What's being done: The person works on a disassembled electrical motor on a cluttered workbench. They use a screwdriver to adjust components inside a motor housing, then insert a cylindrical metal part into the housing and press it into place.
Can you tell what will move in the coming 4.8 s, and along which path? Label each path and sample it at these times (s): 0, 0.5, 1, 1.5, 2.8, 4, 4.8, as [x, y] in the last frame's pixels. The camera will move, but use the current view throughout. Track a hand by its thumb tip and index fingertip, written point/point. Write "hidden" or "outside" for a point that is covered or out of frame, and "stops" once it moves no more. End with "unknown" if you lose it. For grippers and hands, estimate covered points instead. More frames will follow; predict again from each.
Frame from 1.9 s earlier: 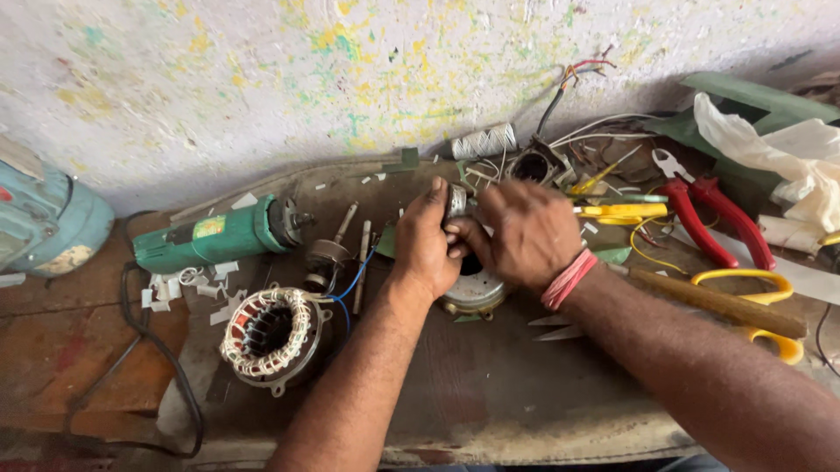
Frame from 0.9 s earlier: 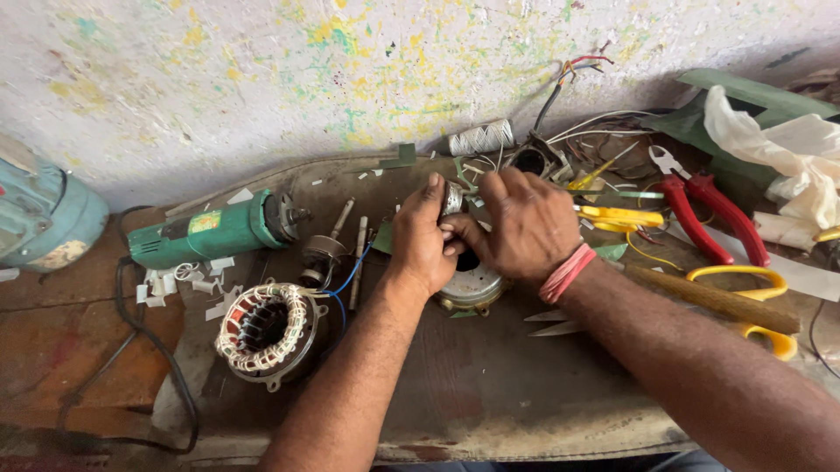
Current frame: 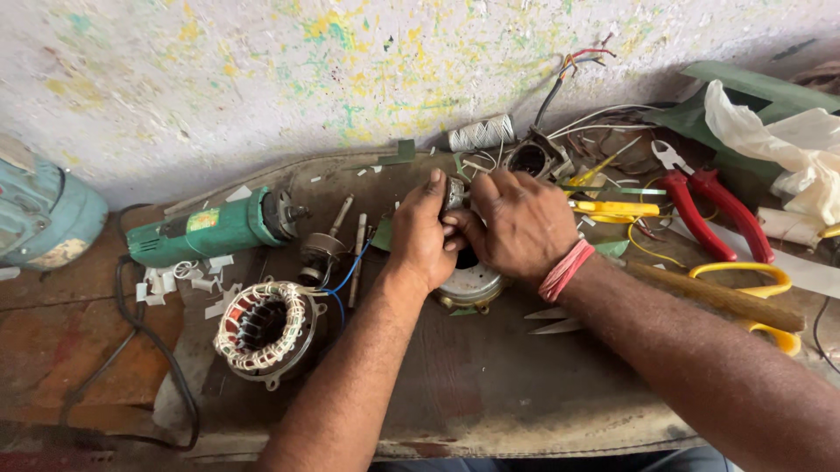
small cylindrical metal part: [454, 195] [454, 195] [440, 191] [449, 200] [433, 189] [457, 198] [448, 195]
yellow-handled scissors: [584, 208] [585, 213] [642, 179] [643, 183] [626, 189] [579, 204] [582, 205]
left hand: [432, 173]/[447, 190] [433, 173]/[450, 189] [414, 176]/[442, 175] [432, 192]/[445, 175] [414, 168]/[428, 165] [433, 180]/[457, 183] [424, 171]/[447, 181]
right hand: [452, 217]/[484, 199] [456, 221]/[477, 208] [529, 138]/[546, 141] [516, 176]/[543, 154] [506, 175]/[517, 161] [450, 225]/[484, 202] [451, 216]/[485, 201]

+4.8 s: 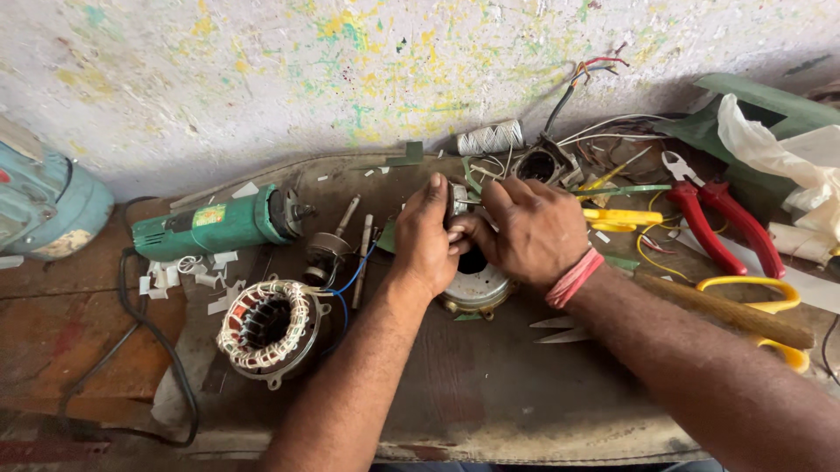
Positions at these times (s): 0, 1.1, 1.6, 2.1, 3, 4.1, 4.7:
right hand: [459, 222]/[494, 208] [459, 220]/[496, 203] [458, 222]/[489, 215] [459, 221]/[488, 214] [466, 224]/[501, 192] [458, 231]/[488, 194] [454, 230]/[487, 213]

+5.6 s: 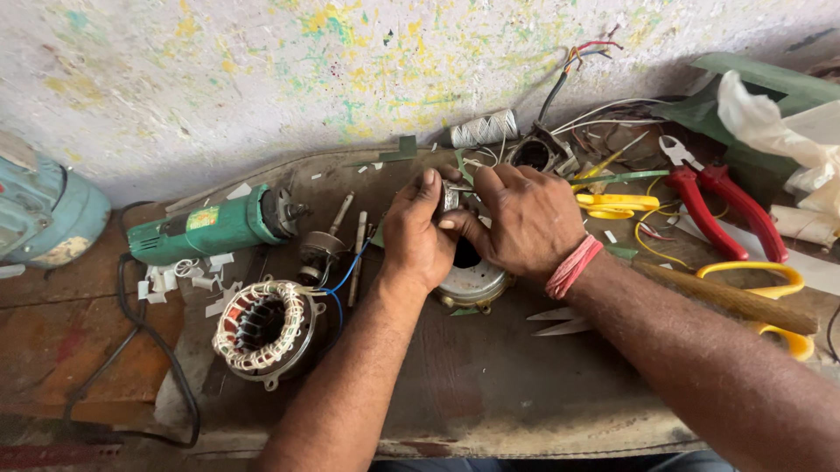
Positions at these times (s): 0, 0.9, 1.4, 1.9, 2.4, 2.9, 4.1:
small cylindrical metal part: [449, 198] [441, 195] [440, 193] [441, 196] [442, 194] [444, 195] [459, 246]
yellow-handled scissors: [588, 203] [581, 203] [577, 202] [581, 208] [579, 207] [584, 208] [779, 244]
left hand: [425, 171]/[446, 174] [420, 171]/[441, 178] [422, 171]/[440, 178] [424, 171]/[443, 176] [423, 171]/[444, 177] [424, 169]/[444, 176] [432, 228]/[465, 196]
right hand: [446, 221]/[480, 183] [442, 216]/[478, 182] [438, 216]/[474, 189] [439, 215]/[477, 191] [443, 215]/[474, 195] [441, 217]/[475, 187] [579, 180]/[614, 149]

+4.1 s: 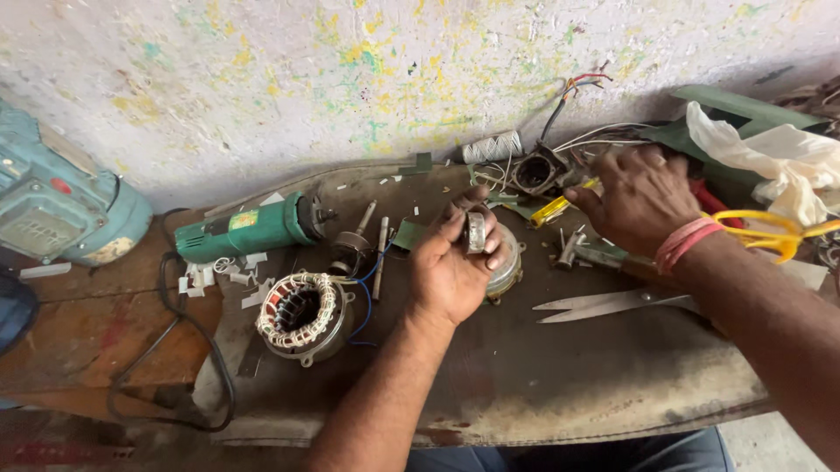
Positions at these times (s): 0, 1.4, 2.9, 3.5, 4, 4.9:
small cylindrical metal part: [475, 232] [485, 264] [570, 218] [564, 228] [484, 262] [499, 240]
round metal motor housing: [499, 264] [499, 264] [499, 264] [479, 223] [484, 219] [491, 234]
yellow-handled scissors: [719, 226] [680, 230] stops
left hand: [455, 216]/[480, 194] [458, 250]/[472, 232] [512, 287]/[458, 211] [426, 198]/[476, 197] [442, 215]/[470, 203] [454, 214]/[480, 215]
right hand: [570, 185]/[597, 163] [486, 295]/[495, 241] [551, 233]/[568, 198] [551, 240]/[560, 199] [469, 279]/[464, 248] [497, 259]/[498, 217]

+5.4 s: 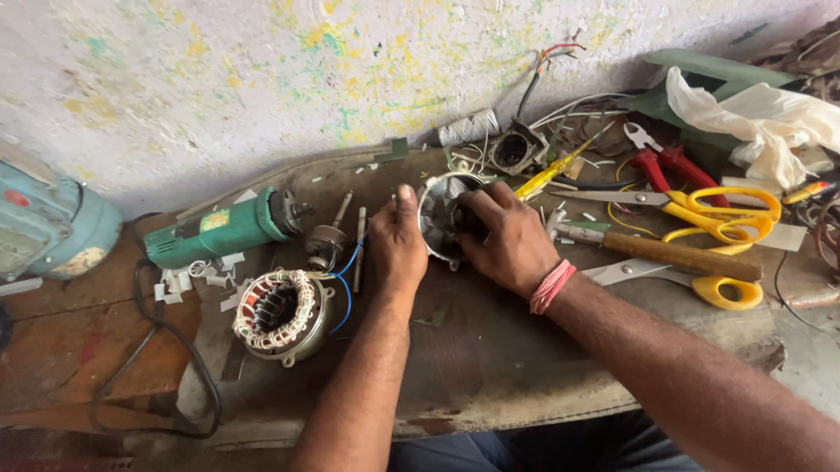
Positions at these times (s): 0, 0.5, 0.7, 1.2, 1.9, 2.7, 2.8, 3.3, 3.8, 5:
small cylindrical metal part: [465, 219] [452, 217] [453, 215] [451, 216] [455, 210] [455, 204] [454, 201] [452, 202] [453, 203] [460, 208]
round metal motor housing: [454, 218] [452, 214] [452, 213] [451, 213] [451, 206] [451, 199] [450, 197] [448, 197] [449, 196] [458, 196]
left hand: [405, 190]/[415, 221] [407, 193]/[416, 224] [406, 191]/[414, 223] [406, 191]/[417, 224] [446, 219]/[430, 187] [445, 214]/[428, 186] [443, 214]/[428, 187] [443, 214]/[426, 185] [444, 216]/[426, 183] [453, 197]/[419, 170]
right hand: [462, 236]/[461, 199] [454, 235]/[451, 194] [452, 234]/[451, 196] [451, 235]/[451, 197] [456, 225]/[458, 191] [454, 221]/[461, 185] [454, 220]/[461, 184] [453, 223]/[459, 184] [455, 225]/[454, 194] [481, 192]/[486, 159]

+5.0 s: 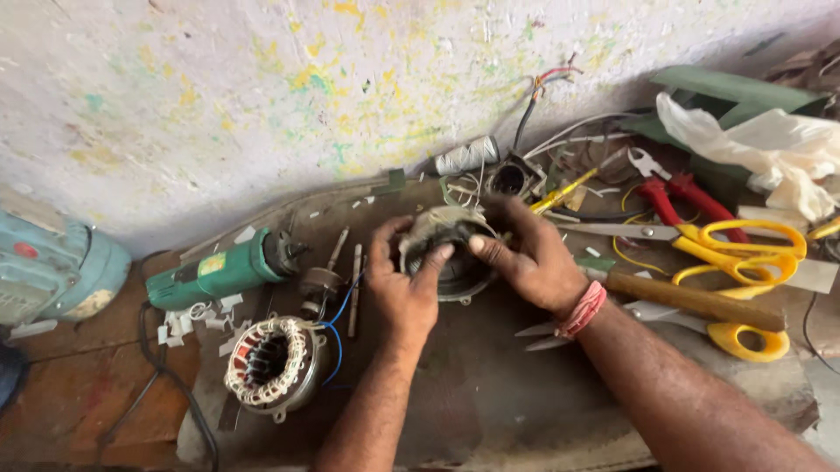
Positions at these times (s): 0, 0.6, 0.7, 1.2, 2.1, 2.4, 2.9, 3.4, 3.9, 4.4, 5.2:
left hand: [448, 246]/[412, 219] [447, 248]/[426, 231] [446, 251]/[426, 233] [451, 259]/[443, 243] [444, 256]/[428, 238] stops
right hand: [475, 243]/[481, 205] [469, 260]/[474, 237] [467, 258]/[472, 235] [467, 257]/[478, 202] [453, 272]/[460, 235] [453, 272]/[453, 234] [452, 271]/[454, 232] [451, 271]/[446, 227] [448, 268]/[452, 233] stops

